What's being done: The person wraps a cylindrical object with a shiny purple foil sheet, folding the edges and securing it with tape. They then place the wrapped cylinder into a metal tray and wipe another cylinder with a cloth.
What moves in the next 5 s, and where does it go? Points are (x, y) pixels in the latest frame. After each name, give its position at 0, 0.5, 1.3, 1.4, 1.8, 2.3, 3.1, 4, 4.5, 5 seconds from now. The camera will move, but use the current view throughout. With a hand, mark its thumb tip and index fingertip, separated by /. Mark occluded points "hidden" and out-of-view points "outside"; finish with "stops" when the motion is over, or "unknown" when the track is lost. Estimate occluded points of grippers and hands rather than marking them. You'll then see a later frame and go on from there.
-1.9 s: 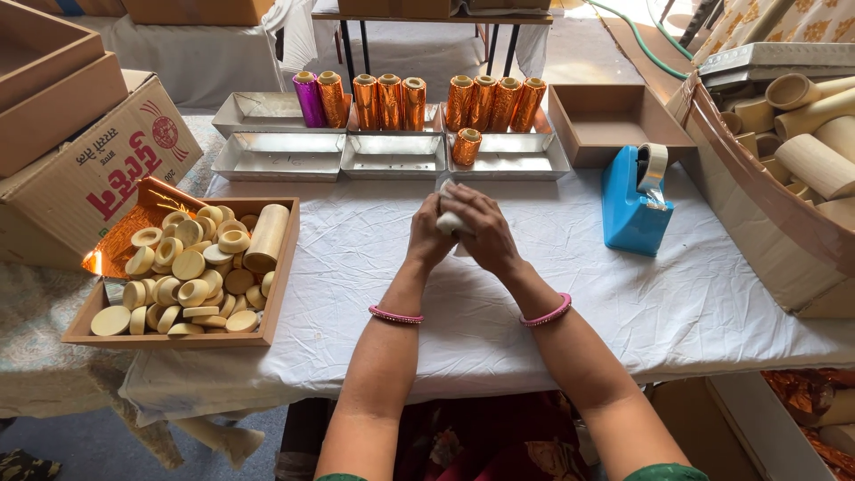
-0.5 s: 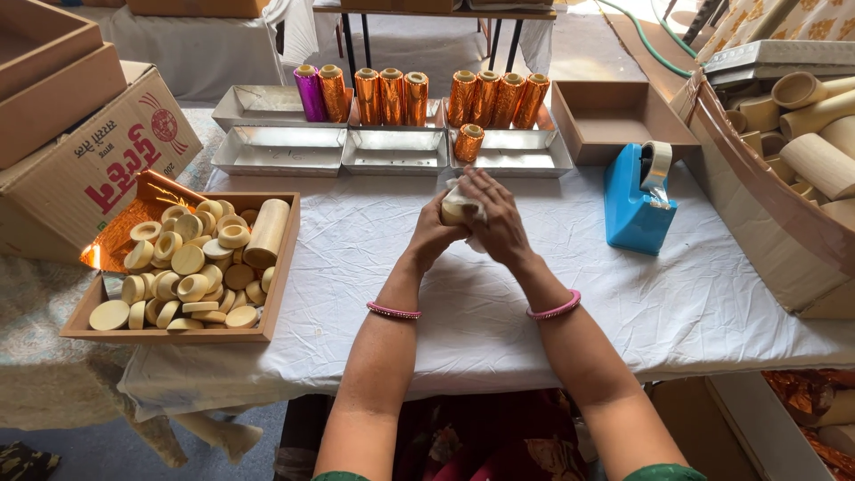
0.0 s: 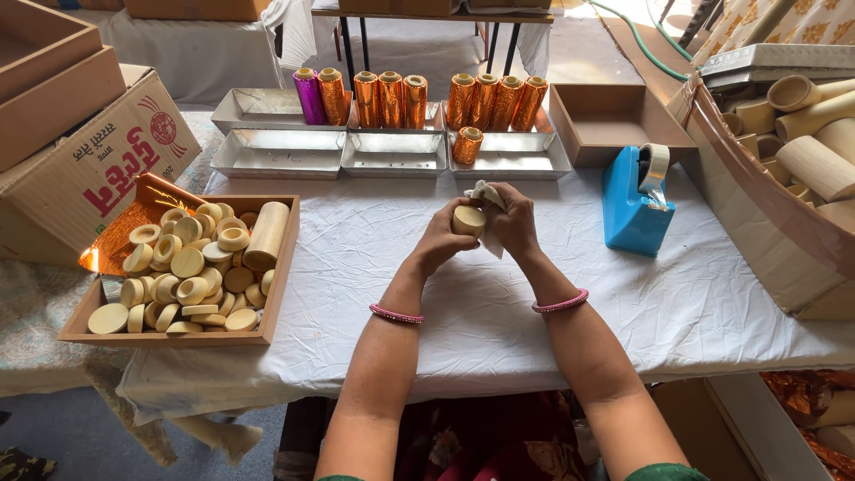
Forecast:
short beige cylinder: (468, 220) (450, 209) (453, 212) (453, 211) (452, 209) (451, 213) (448, 220) (439, 211) (452, 221) (441, 208)
white wiping cloth: (489, 211) (466, 214) (467, 216) (452, 210) (476, 214) (444, 222) (457, 229) (458, 213) (470, 229) (467, 237)
left hand: (477, 240)/(478, 204) (471, 221)/(459, 188) (466, 219)/(457, 190) (458, 210)/(447, 186) (473, 216)/(450, 189) (424, 189)/(444, 198) (433, 192)/(446, 199) (415, 183)/(431, 201) (439, 193)/(443, 209) (433, 189)/(426, 192)
right hand: (485, 201)/(479, 188) (469, 204)/(468, 185) (467, 212)/(461, 185) (454, 219)/(451, 186) (476, 198)/(479, 179) (451, 223)/(439, 205) (457, 216)/(453, 199) (459, 223)/(455, 210) (462, 225)/(454, 203) (457, 224)/(455, 211)

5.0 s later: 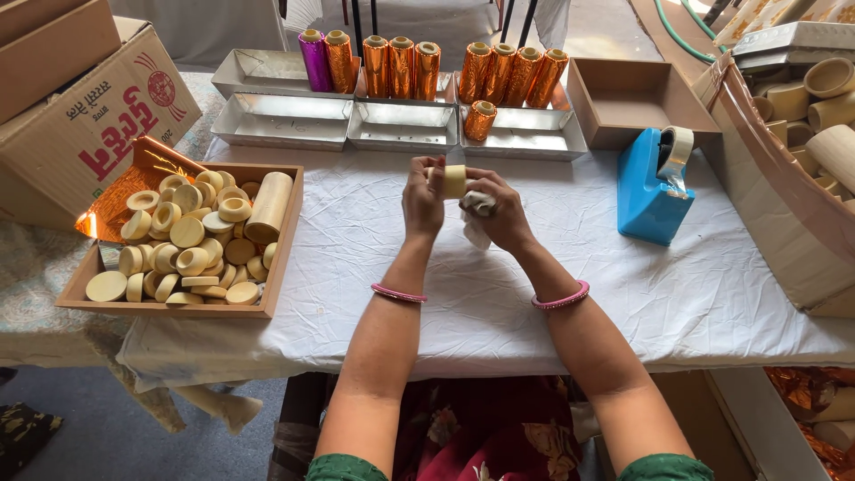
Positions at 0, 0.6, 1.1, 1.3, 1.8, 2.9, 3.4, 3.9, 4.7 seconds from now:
white wiping cloth: (477, 214) (495, 189) (460, 180) (466, 178) (472, 170) (479, 175) (467, 175) stops
left hand: (444, 162)/(436, 165) (479, 186)/(470, 185) (450, 173)/(460, 172) (454, 171)/(461, 167) (456, 169)/(461, 173) (462, 171)/(463, 176) (457, 171)/(462, 173) (461, 172)/(462, 173) (439, 166)/(457, 186)
right hand: (467, 200)/(466, 185) (489, 174)/(487, 169) (459, 200)/(465, 179) (468, 188)/(472, 174) (477, 178)/(474, 176) (478, 177)/(475, 176) (473, 179)/(478, 175) (476, 181)/(479, 178) (478, 185)/(471, 171)

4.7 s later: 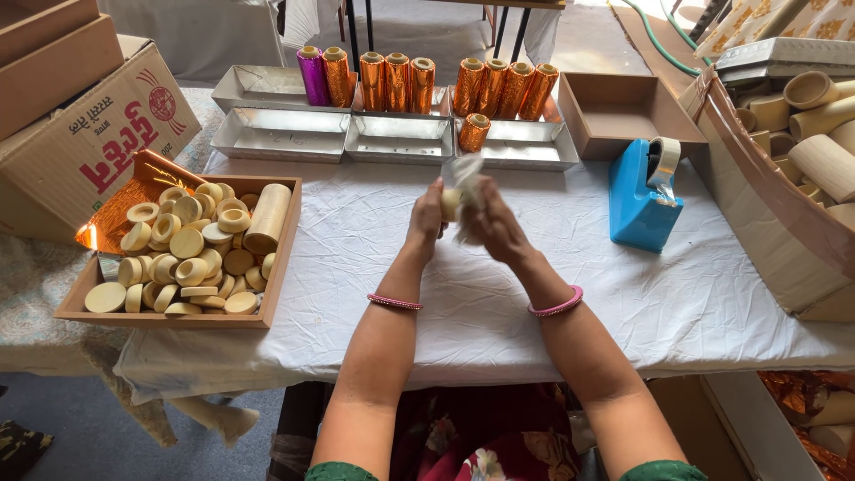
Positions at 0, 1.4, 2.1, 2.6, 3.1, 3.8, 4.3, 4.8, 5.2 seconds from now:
white wiping cloth: (468, 190) (455, 187) (469, 217) (464, 187) (477, 192) (469, 185) (476, 186) (446, 199) (461, 193)
left hand: (436, 179)/(454, 198) (446, 180)/(450, 189) (448, 180)/(437, 178) (428, 174)/(427, 186) (454, 185)/(442, 180) (468, 193)/(464, 182) (462, 187)/(456, 187) (427, 175)/(441, 188) (437, 177)/(444, 191)
right hand: (475, 197)/(467, 183) (467, 201)/(460, 185) (476, 190)/(466, 187) (463, 210)/(460, 194) (479, 189)/(470, 180) (477, 191)/(482, 180) (472, 192)/(472, 188) (443, 217)/(448, 192) (458, 198)/(456, 186)

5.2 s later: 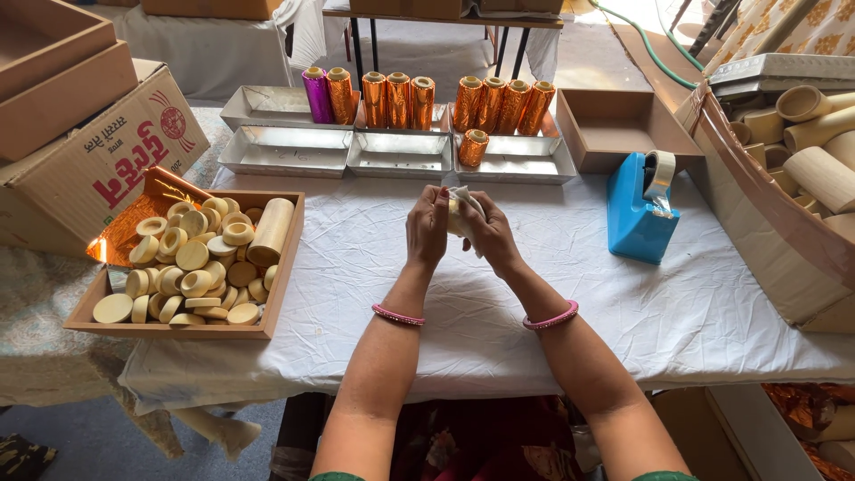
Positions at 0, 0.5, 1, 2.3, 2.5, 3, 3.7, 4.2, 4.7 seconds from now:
short beige cylinder: (453, 208) hidden hidden (457, 222) (458, 214) (452, 209) (482, 209) (463, 212) (457, 210)
white wiping cloth: (464, 204) (460, 210) (462, 218) (471, 235) (471, 235) (471, 213) (497, 195) (482, 202) (471, 201)
left hand: (440, 189)/(447, 203) (440, 187)/(449, 204) (434, 190)/(444, 204) (447, 193)/(454, 206) (451, 194)/(449, 197) (449, 190)/(453, 184) (482, 209)/(481, 187) (483, 227)/(465, 192) (481, 221)/(455, 189)
right hand: (461, 210)/(459, 198) (450, 224)/(455, 200) (449, 230)/(452, 200) (470, 216)/(462, 201) (471, 210)/(464, 206) (464, 216)/(467, 206) (510, 190)/(486, 184) (482, 202)/(482, 185) (471, 211)/(467, 192)

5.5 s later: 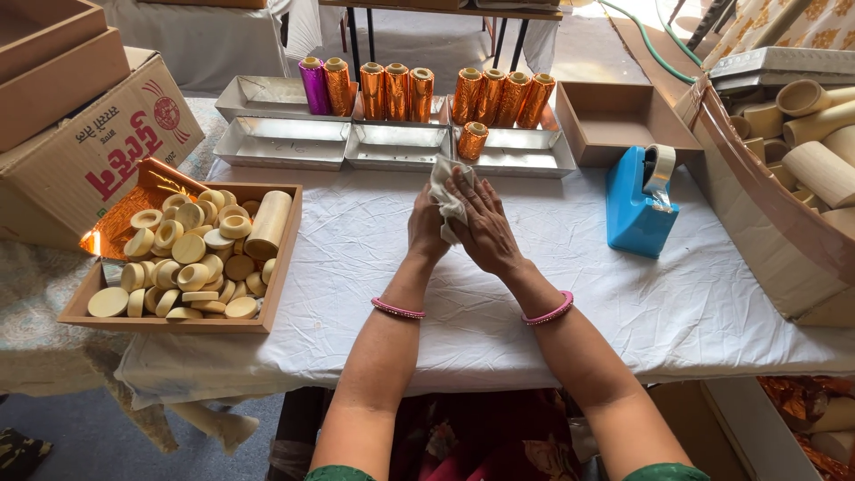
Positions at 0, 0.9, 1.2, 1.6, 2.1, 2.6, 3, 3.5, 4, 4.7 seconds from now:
short beige cylinder: hidden (458, 205) (455, 206) (453, 207) (447, 208) (463, 211) (440, 191) hidden hidden (467, 216)
white wiping cloth: (448, 195) (472, 195) (465, 216) (465, 208) (457, 214) (476, 209) (452, 192) (445, 204) (466, 207) (473, 208)
left hand: (464, 209)/(449, 185) (463, 209)/(454, 187) (458, 213)/(451, 187) (464, 211)/(450, 187) (459, 214)/(449, 188) (466, 219)/(458, 189) (452, 187)/(446, 178) (435, 185)/(450, 194) (448, 191)/(455, 203) (453, 193)/(455, 194)
right hand: (452, 214)/(454, 177) (475, 205)/(471, 186) (464, 218)/(467, 207) (459, 216)/(458, 206) (454, 219)/(459, 215) (473, 204)/(474, 194) (466, 203)/(463, 178) (452, 215)/(453, 196) (469, 200)/(473, 192) (473, 195)/(474, 191)

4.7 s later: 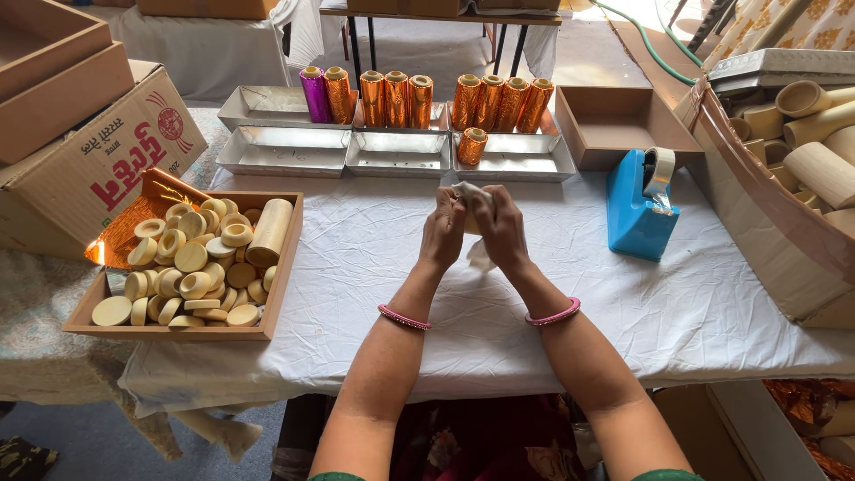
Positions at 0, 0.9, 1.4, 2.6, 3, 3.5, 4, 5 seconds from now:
short beige cylinder: (470, 219) (459, 216) (448, 203) (452, 224) (457, 221) (456, 204) (446, 215) (452, 203)
white wiping cloth: (477, 211) (474, 224) (464, 211) (453, 207) (460, 198) (474, 218) (456, 202) (470, 228)
left hand: (456, 197)/(458, 197) (442, 191)/(448, 201) (434, 184)/(433, 192) (441, 192)/(451, 206) (446, 189)/(449, 204) (452, 189)/(441, 189) (431, 186)/(437, 203) (450, 187)/(440, 191)
right hand: (476, 198)/(478, 194) (471, 214)/(466, 196) (463, 216)/(461, 208) (467, 217)/(457, 204) (469, 215)/(463, 199) (477, 200)/(472, 197) (468, 217)/(459, 200) (471, 206)/(469, 201)

